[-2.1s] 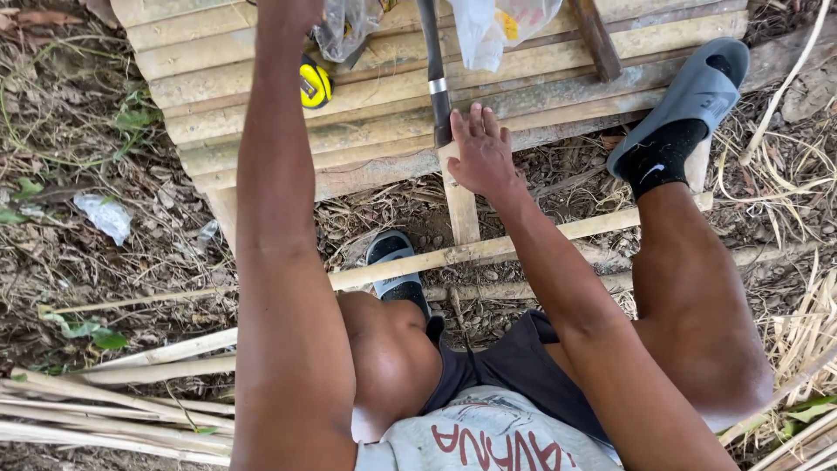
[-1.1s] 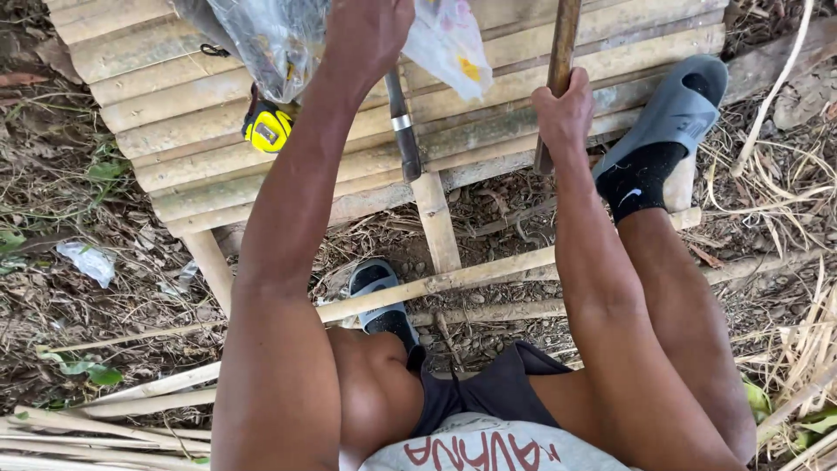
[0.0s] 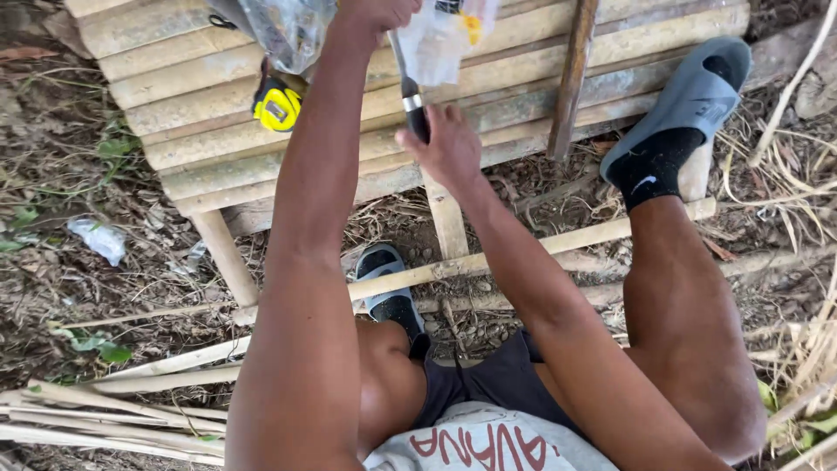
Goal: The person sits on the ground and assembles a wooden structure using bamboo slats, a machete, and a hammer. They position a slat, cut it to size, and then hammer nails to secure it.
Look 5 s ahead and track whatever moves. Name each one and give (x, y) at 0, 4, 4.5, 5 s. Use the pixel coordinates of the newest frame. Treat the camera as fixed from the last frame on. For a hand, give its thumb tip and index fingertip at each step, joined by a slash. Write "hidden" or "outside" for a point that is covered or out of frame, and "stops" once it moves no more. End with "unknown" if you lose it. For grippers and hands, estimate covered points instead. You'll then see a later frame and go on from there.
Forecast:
black-handled machete: (412, 99) (413, 54) stops
white plastic bag with yellow print: (445, 34) (453, 19) hidden hidden
left hand: outside/(426, 13) outside unknown

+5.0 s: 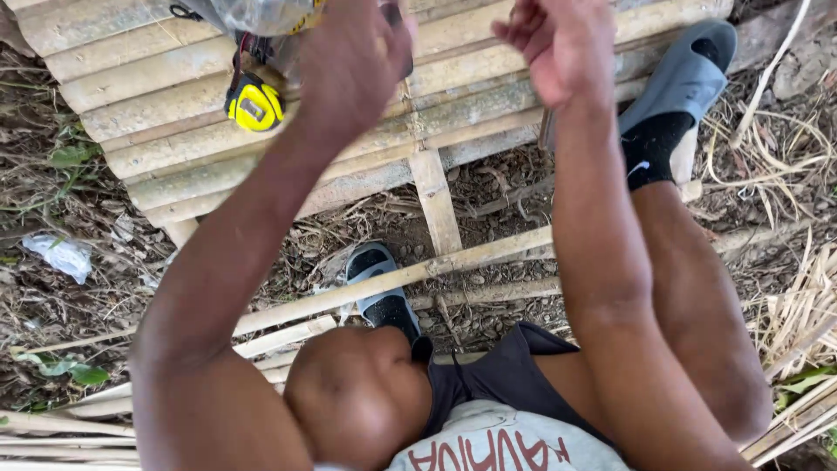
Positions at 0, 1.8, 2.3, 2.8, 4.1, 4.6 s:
clear printed plastic bag of nails: (268, 13) hidden hidden (288, 47) stops
small bunch of nails: hidden hidden hidden (430, 75) (362, 69) (367, 80)
right hand: outside (485, 123)/(481, 133) (482, 123)/(479, 132) (437, 82)/(439, 84) (366, 66)/(367, 66) (373, 66)/(370, 71)

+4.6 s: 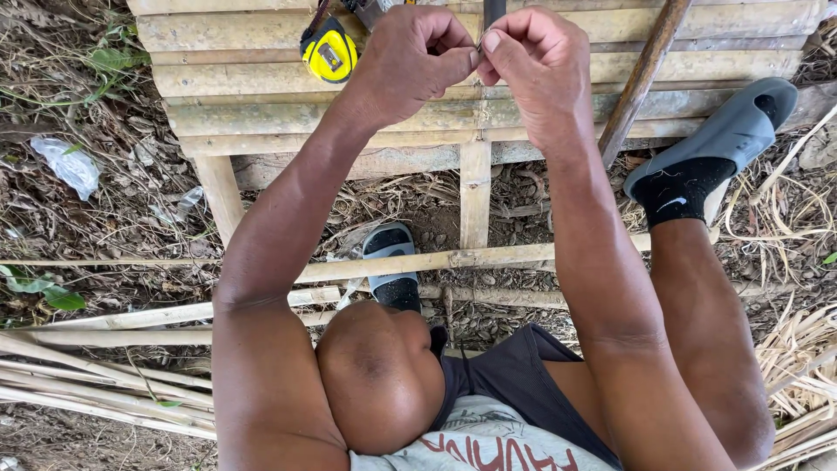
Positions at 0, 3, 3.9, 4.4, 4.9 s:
small bunch of nails: (479, 47) (555, 25) (533, 73) (561, 75) (566, 84)
left hand: (476, 54)/(467, 60) (460, 12)/(515, 11) unknown
right hand: (491, 34)/(486, 39) outside (537, 84)/(530, 62) (552, 90)/(557, 61) (558, 88)/(556, 78)

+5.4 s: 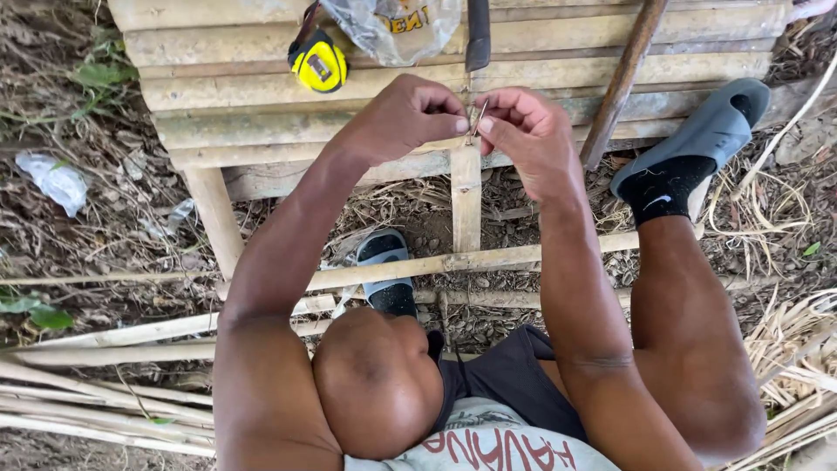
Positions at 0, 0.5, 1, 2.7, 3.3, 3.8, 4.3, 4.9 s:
small bunch of nails: (476, 118) (476, 120) (479, 121) (535, 121) (495, 133) (535, 131) (535, 124) (526, 133)
left hand: (464, 124)/(462, 124) (471, 135)/(466, 134) (476, 135)/(470, 136) (399, 19)/(400, 9) (485, 134)/(495, 121) unknown
right hand: (483, 125)/(478, 105) (486, 123)/(483, 109) (488, 127)/(486, 112) (548, 110)/(551, 114) (514, 125)/(515, 134) (553, 118)/(554, 120) (551, 112)/(551, 114) (540, 122)/(537, 122)

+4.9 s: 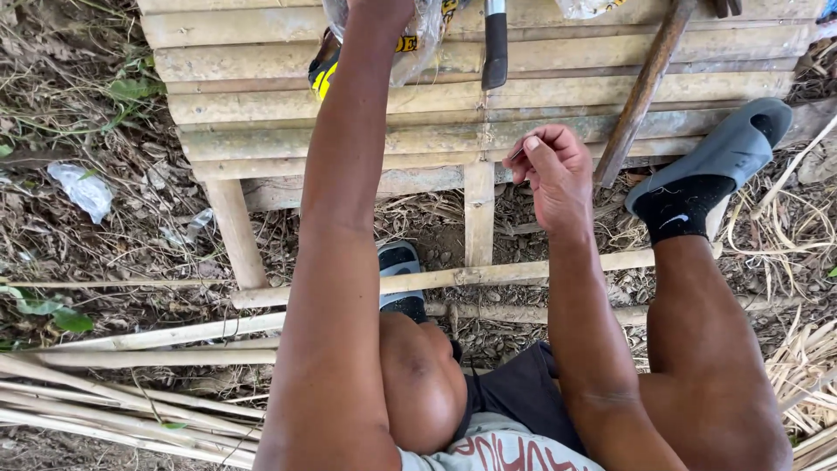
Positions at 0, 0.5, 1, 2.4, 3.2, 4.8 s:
small bunch of nails: (518, 152) (524, 141) (509, 110) (481, 91) (437, 98) (514, 110)
right hand: (531, 141)/(529, 141) (538, 132)/(536, 131) (523, 93)/(515, 87) (489, 76)/(488, 48) (449, 97)/(452, 59) (515, 118)/(515, 98)

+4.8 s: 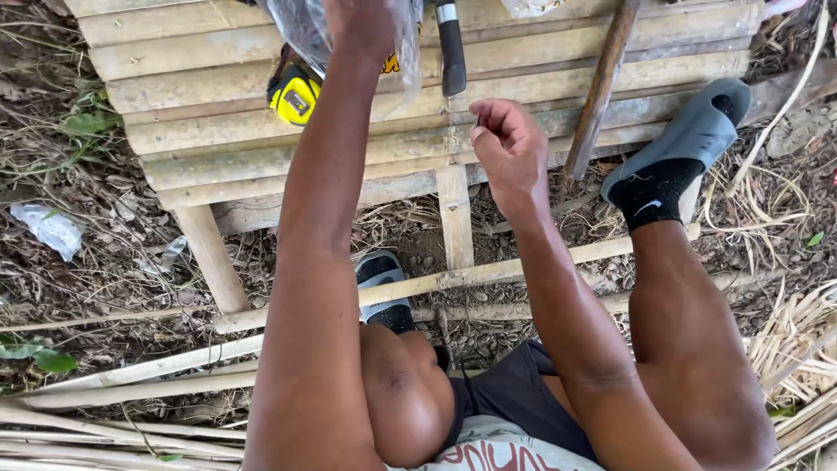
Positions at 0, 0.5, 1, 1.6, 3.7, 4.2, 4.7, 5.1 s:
small bunch of nails: (476, 122) (493, 119) (300, 55) (345, 43) hidden hidden hidden (433, 163)
right hand: (477, 130)/(475, 110) (491, 126)/(490, 106) (310, 64)/(309, 53) (355, 31)/(359, 27) unknown

